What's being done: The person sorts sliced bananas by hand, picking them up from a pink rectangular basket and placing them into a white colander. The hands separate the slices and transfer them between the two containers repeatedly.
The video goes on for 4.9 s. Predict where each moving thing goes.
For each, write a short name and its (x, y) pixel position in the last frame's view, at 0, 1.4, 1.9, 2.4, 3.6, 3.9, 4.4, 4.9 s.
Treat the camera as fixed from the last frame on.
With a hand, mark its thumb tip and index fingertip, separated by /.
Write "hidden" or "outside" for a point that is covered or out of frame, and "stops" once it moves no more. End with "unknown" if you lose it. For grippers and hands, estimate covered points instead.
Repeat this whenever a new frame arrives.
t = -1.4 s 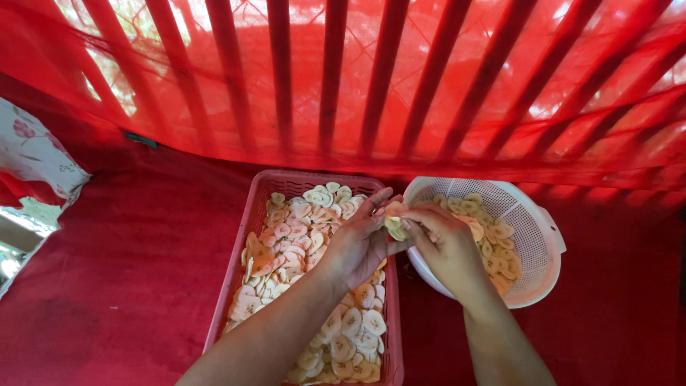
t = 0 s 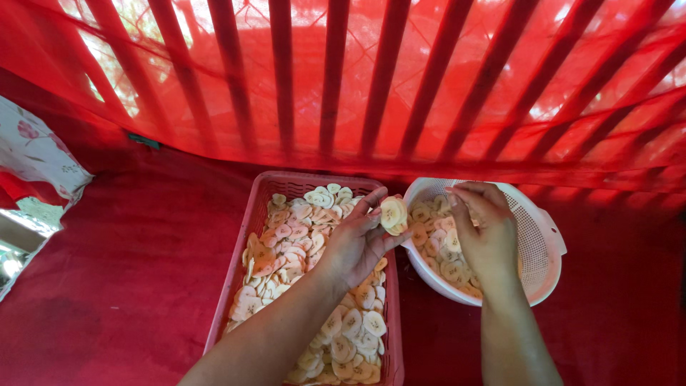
bunch of banana slices: (393, 216) (400, 216) (396, 219) (394, 221) (404, 240) (401, 240) (389, 229) (388, 228)
left hand: (377, 209)/(388, 190) (398, 230)/(403, 204) (395, 223)/(396, 202) (396, 221)/(397, 205) (405, 234)/(415, 228) (396, 225)/(408, 225) (391, 224)/(395, 214) (391, 224)/(391, 210)
right hand: (446, 201)/(446, 188) (396, 224)/(409, 202) (418, 216)/(412, 201) (414, 232)/(407, 210) (423, 223)/(424, 206) (432, 217)/(429, 210) (399, 241)/(403, 222) (435, 219)/(439, 212)

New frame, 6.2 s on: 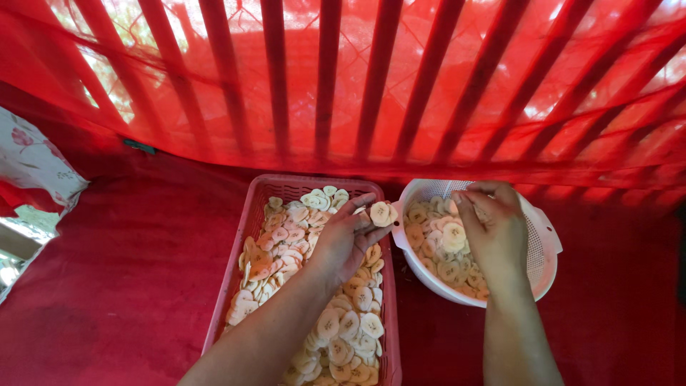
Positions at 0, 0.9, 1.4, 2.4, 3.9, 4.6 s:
bunch of banana slices: (383, 214) (393, 221) (401, 220) (401, 222) hidden hidden
left hand: (368, 216)/(374, 198) (394, 232)/(390, 199) (389, 225)/(387, 195) (384, 219)/(388, 207) (354, 310)/(341, 283) (344, 336)/(325, 284)
right hand: (456, 202)/(456, 194) (402, 220)/(396, 207) (439, 210)/(440, 200) (406, 224)/(402, 210) (467, 200)/(471, 191) (469, 202)/(471, 192)

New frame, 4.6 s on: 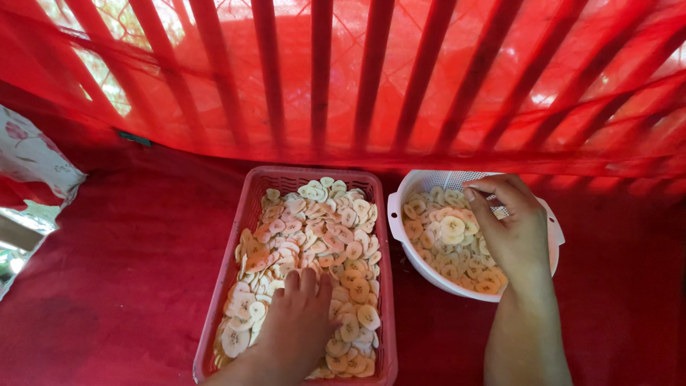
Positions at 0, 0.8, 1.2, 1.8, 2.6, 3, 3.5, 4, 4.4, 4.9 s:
bunch of banana slices: hidden hidden (328, 261) (382, 213) (355, 201) (366, 202) (377, 207) (396, 226) (374, 207) (381, 217)
left hand: (339, 328)/(321, 276) (338, 341)/(349, 306) (338, 278)/(346, 257) (366, 183)/(369, 176) (365, 202)/(354, 175) (357, 198)/(360, 176) (386, 212)/(381, 183) (389, 214)/(396, 215) (349, 187)/(372, 190) (362, 199)/(380, 197)
right hand: (467, 194)/(469, 184) (464, 199)/(465, 187) (449, 203)/(448, 191) (386, 225)/(389, 194) (405, 207)/(400, 190) (390, 227)/(380, 214) (399, 216)/(393, 199) (409, 217)/(401, 203) (439, 198)/(442, 187) (391, 220)/(384, 204)

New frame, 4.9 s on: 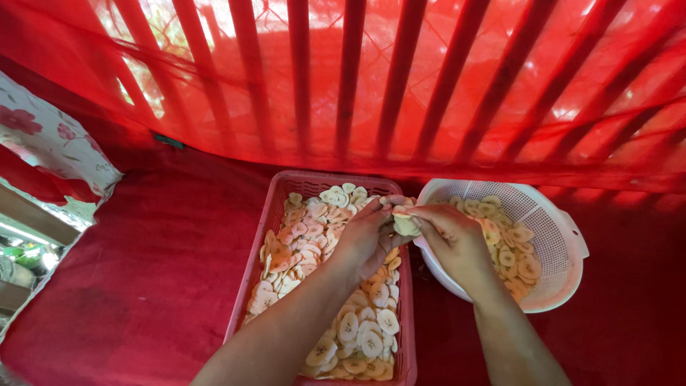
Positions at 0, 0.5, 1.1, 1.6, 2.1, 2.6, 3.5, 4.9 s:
bunch of banana slices: (404, 221) (408, 219) (420, 229) (414, 230) (415, 231) (403, 214) stops
left hand: (386, 204)/(403, 201) (388, 203)/(404, 202) (408, 213)/(418, 211) (403, 215)/(409, 214) (405, 215)/(416, 215) (392, 220)/(400, 197) (402, 216)/(406, 196) (406, 220)/(405, 197)
right hand: (415, 223)/(409, 208) (414, 221)/(412, 202) (435, 208)/(435, 193) (443, 207)/(440, 194) (425, 221)/(420, 203) (404, 236)/(406, 215) (418, 235)/(415, 214) (419, 231)/(415, 211)

